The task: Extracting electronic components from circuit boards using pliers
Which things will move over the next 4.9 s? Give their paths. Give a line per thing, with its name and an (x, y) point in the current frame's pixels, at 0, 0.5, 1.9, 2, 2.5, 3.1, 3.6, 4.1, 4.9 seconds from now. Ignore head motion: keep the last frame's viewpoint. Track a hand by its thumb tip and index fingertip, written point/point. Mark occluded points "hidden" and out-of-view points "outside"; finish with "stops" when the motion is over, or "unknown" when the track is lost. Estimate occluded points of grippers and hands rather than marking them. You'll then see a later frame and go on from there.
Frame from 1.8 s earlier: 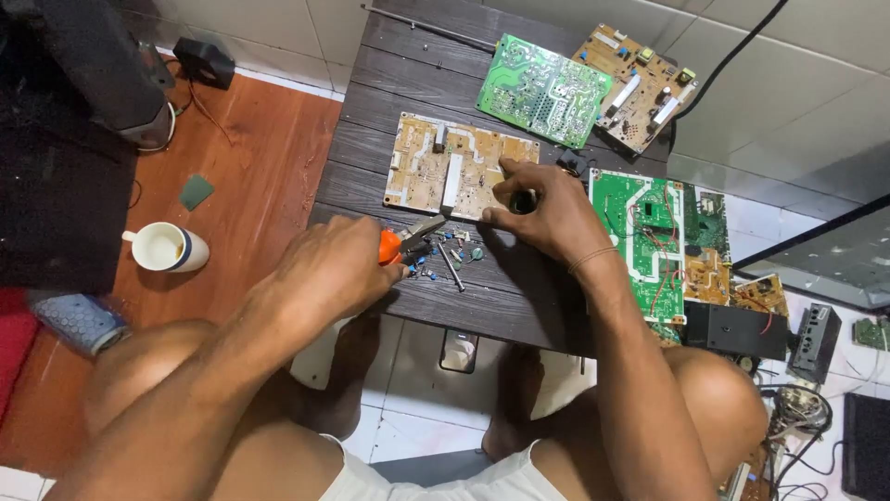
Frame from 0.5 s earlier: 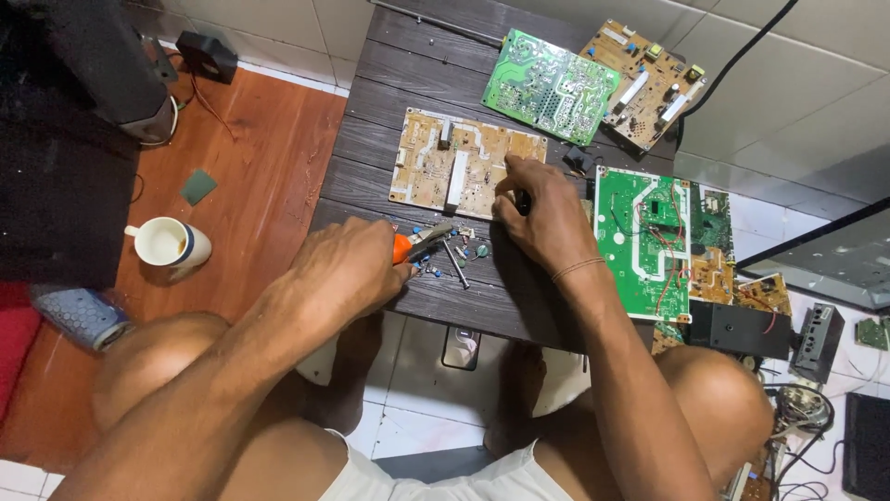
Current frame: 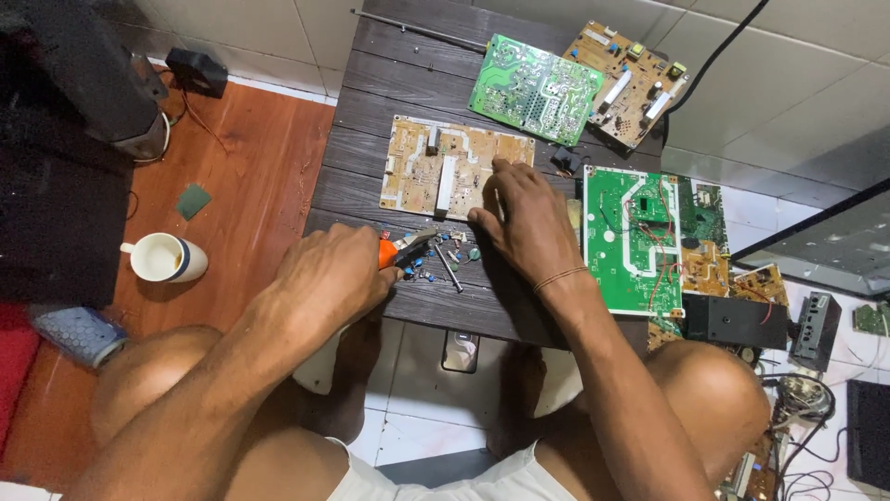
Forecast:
orange-handled pliers: (392, 250) (382, 238) (418, 150) (420, 153) (416, 158) stops
left hand: (389, 276)/(365, 257) (383, 268)/(353, 258) (411, 182)/(383, 148) stops
right hand: (476, 209)/(491, 205) (493, 224)/(491, 195) (576, 206)/(567, 183) (598, 210)/(598, 201) (541, 242)/(547, 212) (519, 232)/(521, 201) (537, 224)/(521, 211) (523, 235)/(527, 210) (550, 227)/(540, 213)

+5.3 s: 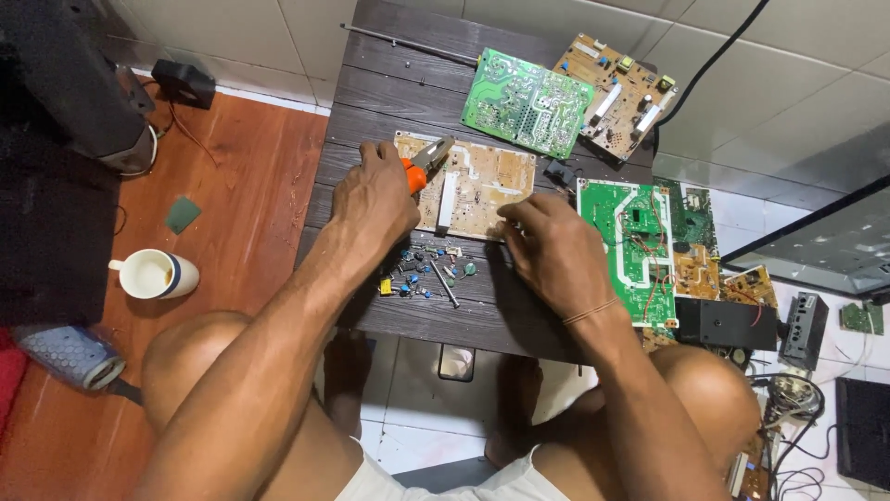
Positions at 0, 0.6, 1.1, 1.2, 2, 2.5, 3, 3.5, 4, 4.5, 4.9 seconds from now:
orange-handled pliers: (419, 171) (419, 170) (417, 170) (414, 169) (417, 164) (439, 173) (436, 188) (442, 188) (438, 189) (441, 192) (445, 197)
left hand: (408, 198)/(389, 161) (409, 198)/(389, 159) (413, 201)/(388, 159) (410, 200)/(387, 159) (402, 195)/(387, 165) (420, 204)/(409, 175) (410, 195)/(419, 171) (406, 181)/(411, 170) (410, 184)/(410, 164) (411, 176)/(419, 148) (413, 197)/(404, 206)
right hand: (506, 230)/(503, 219) (472, 231)/(458, 226) (511, 236)/(503, 217) (510, 237)/(502, 215) (479, 230)/(474, 202) (475, 230)/(468, 207) (511, 218)/(515, 200) (507, 231)/(510, 209) (502, 228)/(508, 210) stops

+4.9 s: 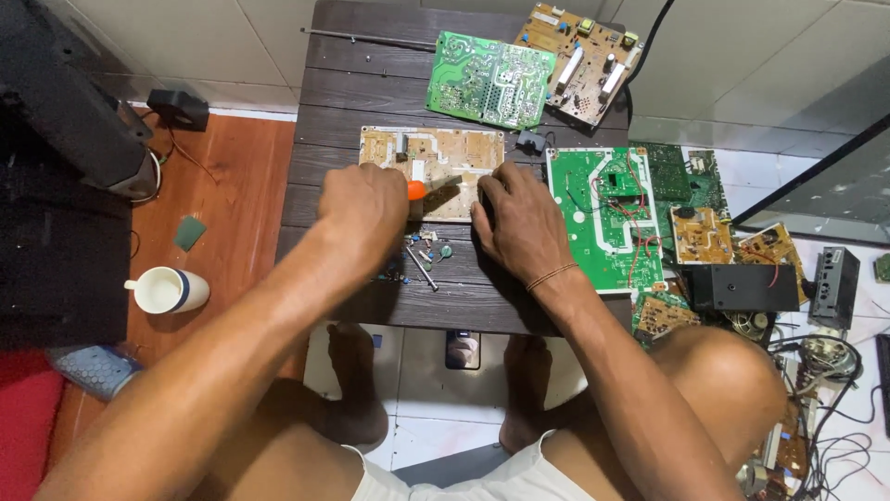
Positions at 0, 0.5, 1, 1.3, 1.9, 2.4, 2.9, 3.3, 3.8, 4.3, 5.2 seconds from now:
orange-handled pliers: (420, 188) (420, 174) (427, 183) (397, 175) (428, 168) (424, 173) (408, 168) (430, 176) (397, 188) (416, 182) (398, 168)
left hand: (387, 192)/(381, 202) (381, 202)/(377, 211) (427, 177)/(397, 182) (400, 216)/(379, 189) (409, 165)/(400, 166) (407, 174)/(405, 188) (402, 184)/(402, 180) (415, 171)/(422, 183) (407, 188)/(409, 193) (402, 195)/(391, 187) (401, 162)/(378, 157)
right hand: (477, 205)/(483, 193) (478, 201)/(483, 190) (477, 198)/(482, 194) (478, 198)/(481, 193) (469, 216)/(480, 193) (463, 219)/(478, 193) (464, 225)/(476, 205) (467, 213)/(469, 183) stops

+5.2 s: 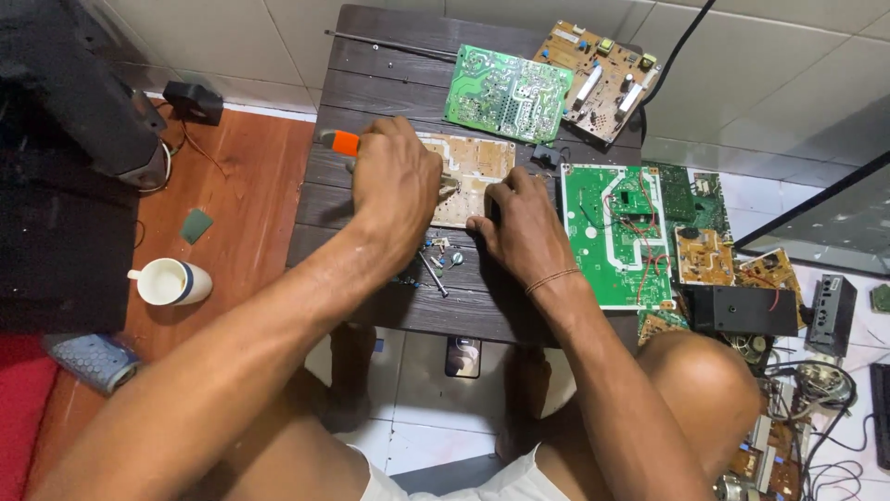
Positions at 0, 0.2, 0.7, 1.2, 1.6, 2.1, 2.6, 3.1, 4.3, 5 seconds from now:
orange-handled pliers: (412, 171) (418, 174) (417, 178) (415, 186) (422, 189) (425, 180) (423, 193) (425, 199) (415, 209) (415, 216)
left hand: (415, 166)/(392, 160) (419, 174)/(396, 167) (417, 167)/(402, 170) (419, 182)/(409, 192) (412, 174)/(407, 181) (395, 170)/(387, 172) (422, 190)/(410, 188) (431, 194)/(399, 193) (412, 212)/(405, 215) (417, 220)/(399, 220)

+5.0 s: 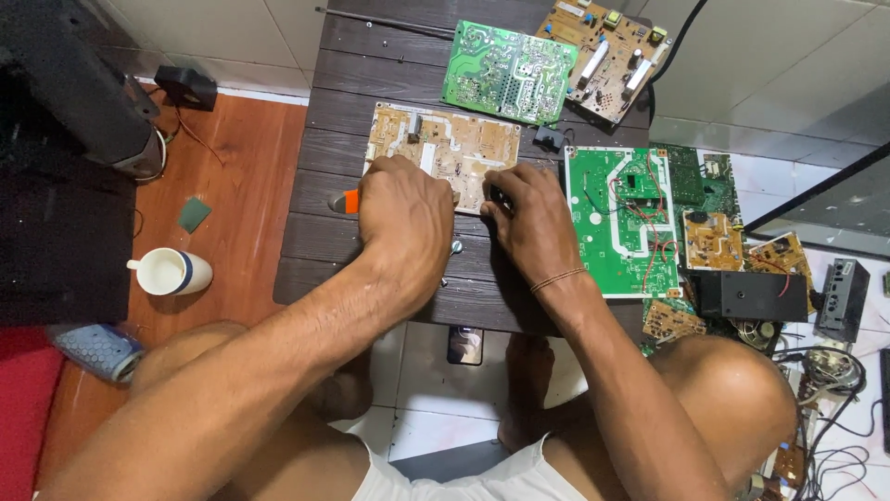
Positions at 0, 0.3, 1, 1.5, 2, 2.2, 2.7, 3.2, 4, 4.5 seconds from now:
orange-handled pliers: (410, 200) (409, 204) (424, 214) (419, 194) (430, 201) (430, 196) (455, 195) (428, 190) (432, 175) (446, 179)
left hand: (413, 205)/(394, 205) (413, 202)/(393, 201) (404, 242)/(389, 235) (420, 193)/(404, 186) (439, 209)/(408, 199) (438, 207)/(406, 193) (476, 198)/(439, 190) (442, 193)/(409, 186) (426, 162)/(412, 159) (428, 175)/(421, 154)

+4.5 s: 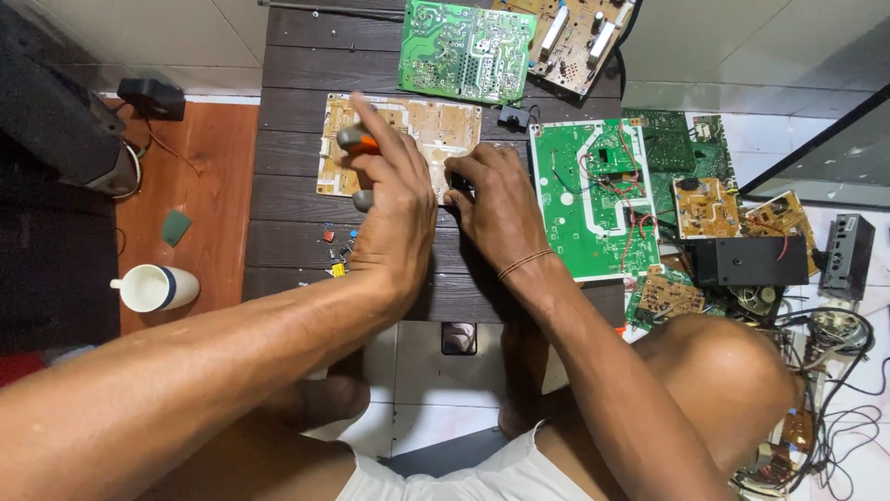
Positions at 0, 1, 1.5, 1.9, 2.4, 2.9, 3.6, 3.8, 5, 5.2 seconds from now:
orange-handled pliers: (394, 170) (391, 198) (381, 196) (377, 195) (378, 206) (381, 202) (391, 219) (389, 224) (389, 213) (381, 208)
left hand: (373, 168)/(364, 146) (353, 205)/(346, 222) (347, 228)/(330, 205) (365, 187)/(347, 163) (355, 208)/(353, 214) (362, 197)/(348, 190) (380, 230)/(378, 241) (375, 221)/(360, 223) (378, 212)/(377, 229) (386, 198)/(366, 181)

